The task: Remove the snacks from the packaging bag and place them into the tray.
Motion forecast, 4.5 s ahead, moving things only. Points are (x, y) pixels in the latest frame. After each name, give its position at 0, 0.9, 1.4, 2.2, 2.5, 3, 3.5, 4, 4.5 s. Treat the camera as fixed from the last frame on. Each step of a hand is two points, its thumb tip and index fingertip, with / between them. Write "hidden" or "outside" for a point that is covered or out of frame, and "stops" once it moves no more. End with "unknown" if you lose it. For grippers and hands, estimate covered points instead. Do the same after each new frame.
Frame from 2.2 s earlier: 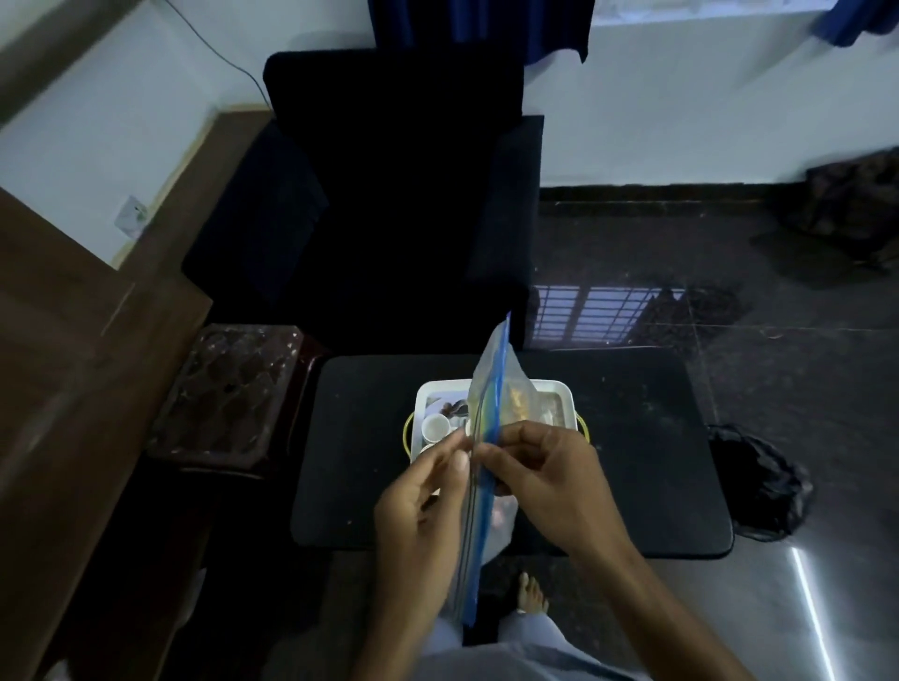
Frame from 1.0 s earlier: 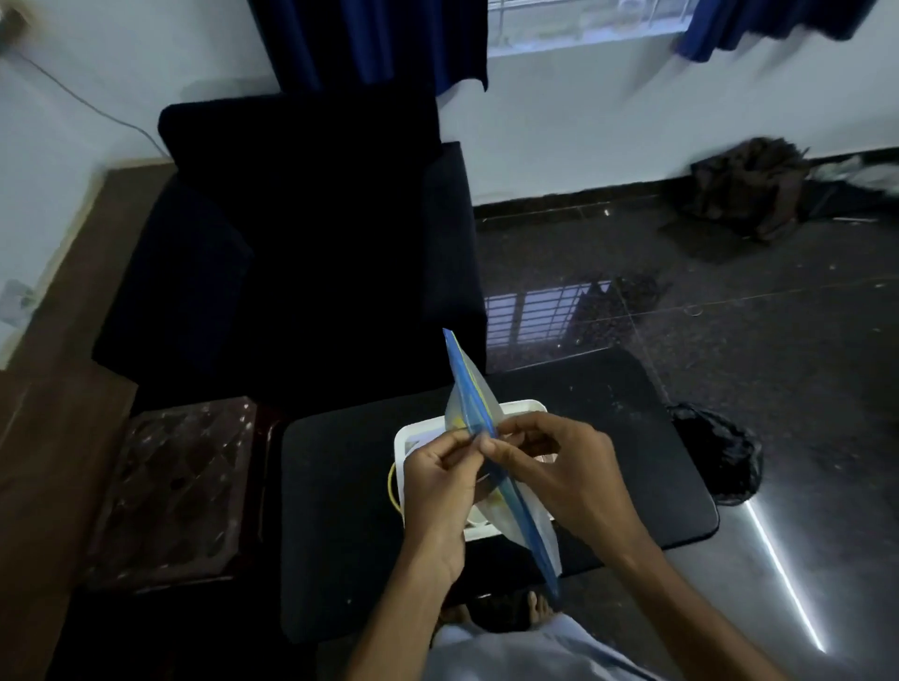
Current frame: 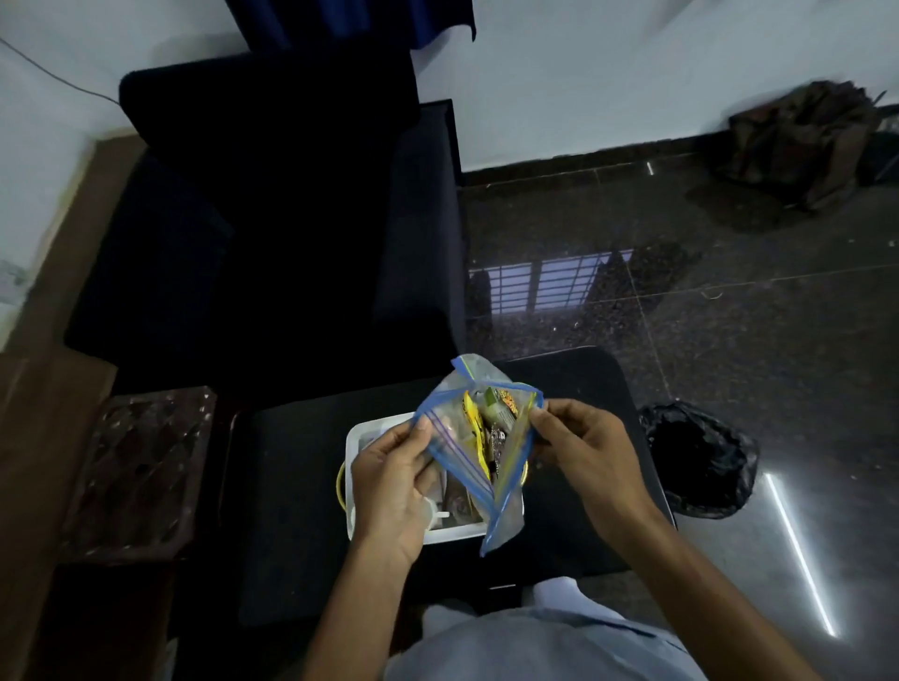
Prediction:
clear zip bag with blue seal: (480, 447) (510, 424) (519, 458) (414, 555) (358, 560) (376, 576) (401, 578) (423, 581) (444, 583)
yellow Zoff soya chunks packet: (476, 433) (554, 423) (511, 457) (388, 595) outside (551, 448) (564, 466) (575, 481) (584, 493)
dark red Haldiram's mixture packet: (496, 447) (536, 425) (515, 474) (454, 557) (433, 566) (398, 581) (418, 584) (438, 586) (457, 589)
green snack packet: (500, 410) (562, 388) (536, 420) hidden hidden (389, 537) (416, 534) (440, 532) (461, 529)
left hand: (433, 426)/(440, 422) (450, 419)/(474, 402) (425, 441)/(452, 417) (321, 508)/(366, 487) (289, 521)/(334, 502) (273, 563)/(326, 532) unknown
right hand: (534, 411)/(521, 416) (591, 390)/(583, 396) (628, 464)/(641, 451) (426, 507)/(433, 512) (344, 569)/(362, 566) (608, 415)/(612, 431) unknown

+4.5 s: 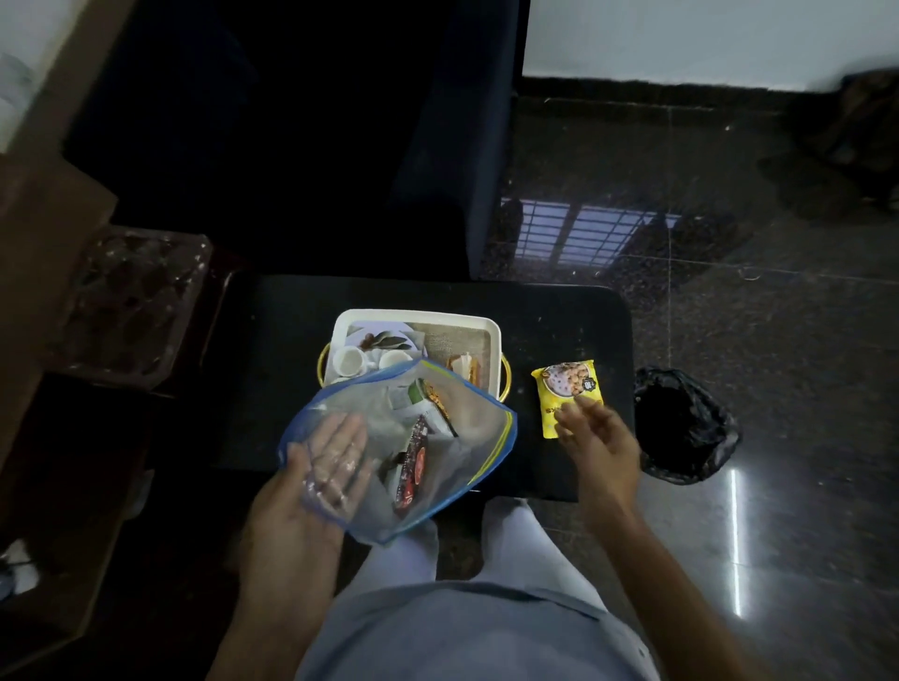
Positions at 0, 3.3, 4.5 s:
clear zip bag with blue seal: (398, 449) (404, 423) (284, 435)
dark red Haldiram's mixture packet: (410, 463) (556, 365) (556, 365)
green snack packet: (427, 406) (420, 395) (308, 425)
left hand: (309, 437)/(343, 412) (312, 392)/(349, 372) (217, 359)/(260, 355)
right hand: (567, 406)/(573, 396) (565, 359)/(558, 350) (325, 408)/(297, 384)

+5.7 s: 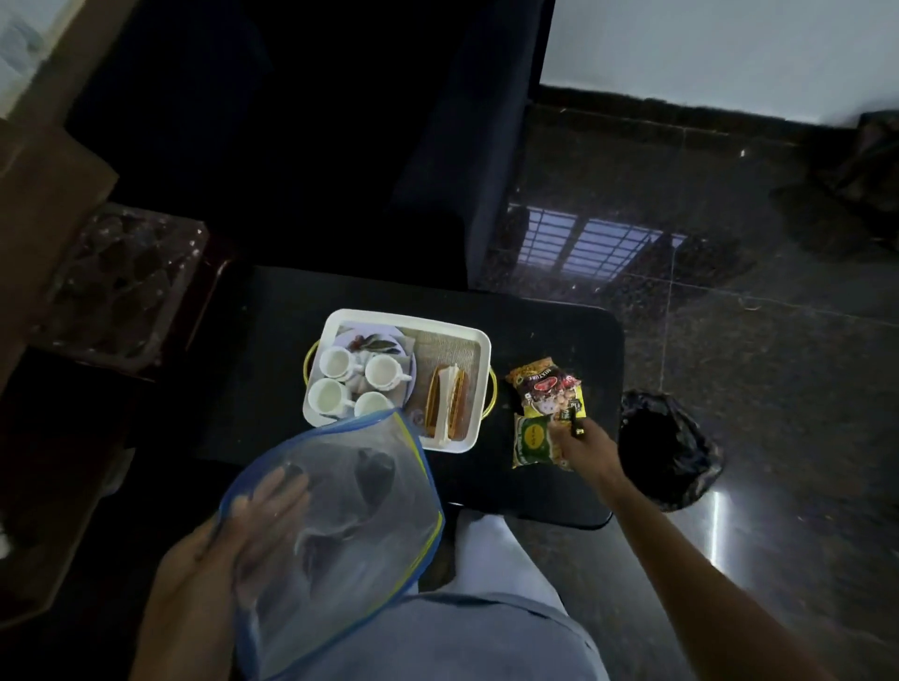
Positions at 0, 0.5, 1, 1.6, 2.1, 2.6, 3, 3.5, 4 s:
clear zip bag with blue seal: hidden hidden hidden (275, 498) (250, 448) (161, 452) (179, 476) (197, 493) (360, 489)

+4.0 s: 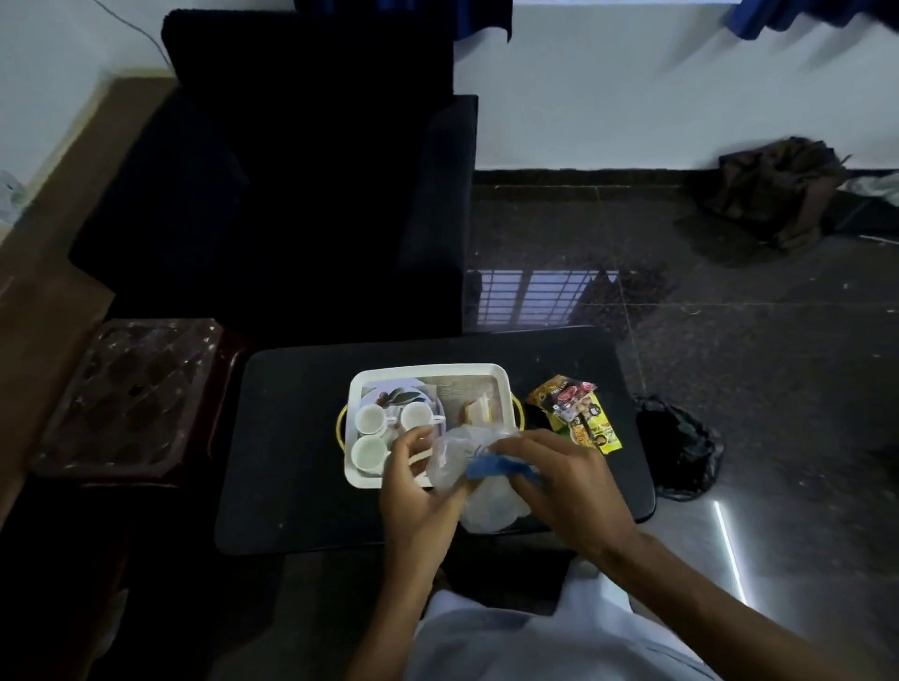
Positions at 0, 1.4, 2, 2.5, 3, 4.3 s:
clear zip bag with blue seal: (482, 475) (662, 437) hidden hidden hidden hidden
green snack packet: (573, 434) (573, 434) (573, 434) (573, 434) (575, 443) (534, 402)
left hand: (479, 465)/(437, 427) (666, 443)/(660, 438) (677, 446)/(664, 430) (604, 424)/(607, 411) (558, 436)/(562, 426) (515, 410)/(510, 397)
right hand: (509, 475)/(492, 445) (676, 469)/(668, 446) (671, 455)/(671, 435) (631, 434)/(634, 420) (591, 459)/(624, 461) (537, 408)/(544, 393)

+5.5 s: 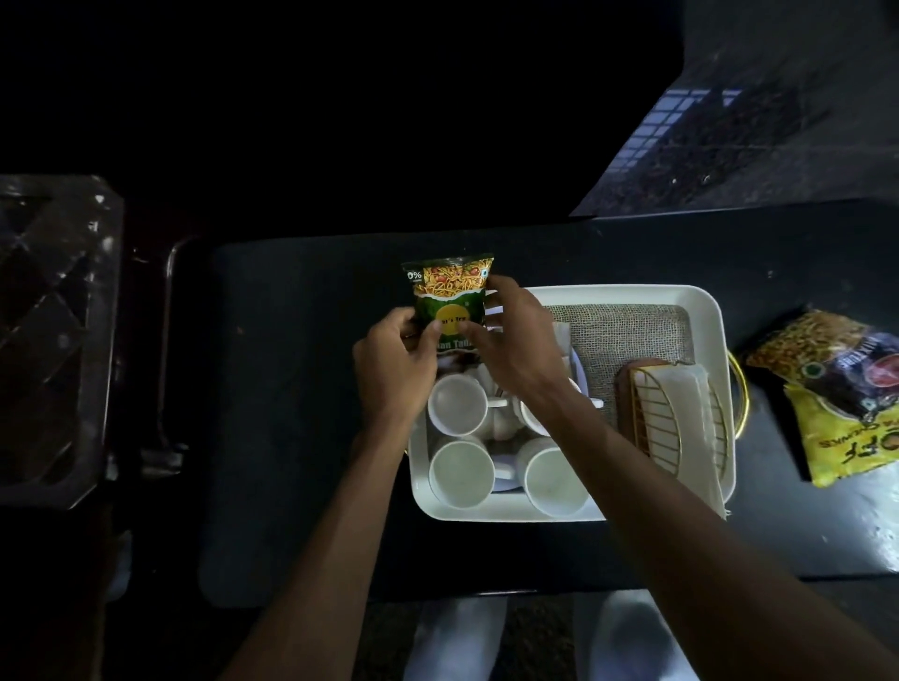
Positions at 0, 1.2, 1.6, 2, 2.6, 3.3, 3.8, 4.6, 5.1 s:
dark red Haldiram's mixture packet: (836, 359) (836, 359) (846, 358) (832, 332) (729, 290) (558, 299) (545, 296) (534, 297) (534, 297)
left hand: (434, 320)/(427, 312) (867, 390)/(856, 352) (859, 397)/(849, 343) (830, 336)/(826, 279) (732, 326)/(700, 272) (523, 322)/(510, 298) (523, 325)/(505, 297) (781, 365)/(774, 317) outside/(886, 376)
right hand: (462, 323)/(480, 282) outside (872, 366)/outside (879, 335)/outside (861, 316)/(854, 223) (567, 314)/(583, 281) (550, 313)/(580, 277) (826, 358)/(856, 329) outside

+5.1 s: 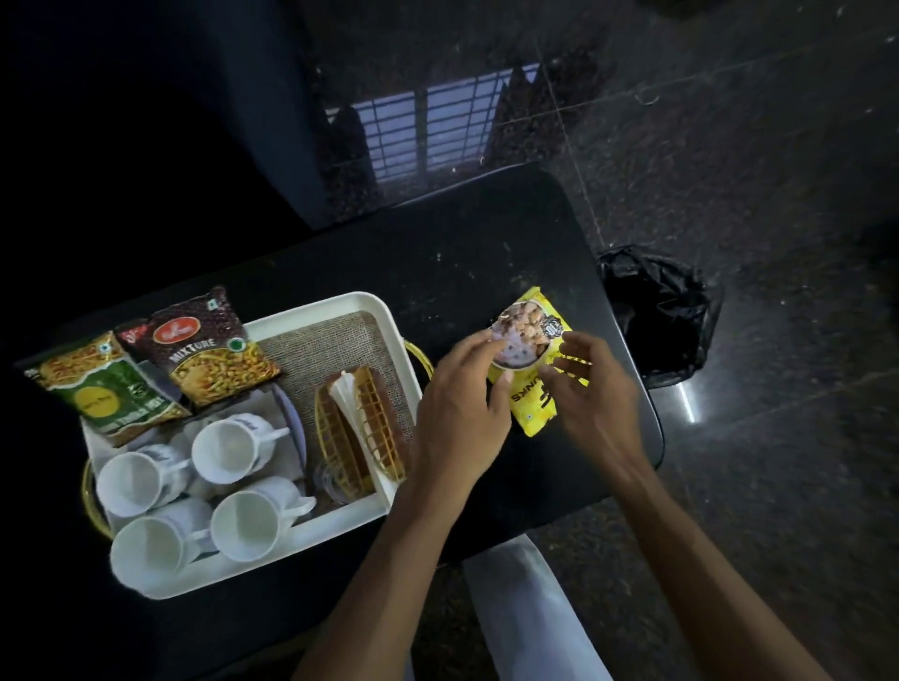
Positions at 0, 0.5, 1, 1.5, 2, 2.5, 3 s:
yellow Zoff soya chunks packet: (538, 359) (533, 358) (513, 349) (373, 296) (274, 296) (299, 300) (296, 306)
left hand: (506, 367)/(501, 330) (515, 398)/(505, 346) (486, 356)/(482, 270) (351, 325)/(341, 303) (234, 324)/(227, 312) (262, 351)/(240, 319) (259, 368)/(230, 323)
right hand: (543, 366)/(562, 335) (544, 363)/(563, 330) (525, 341)/(507, 315) (406, 315)/(453, 238) (301, 311)/(326, 284) (324, 315)/(342, 292) (338, 302)/(360, 267)

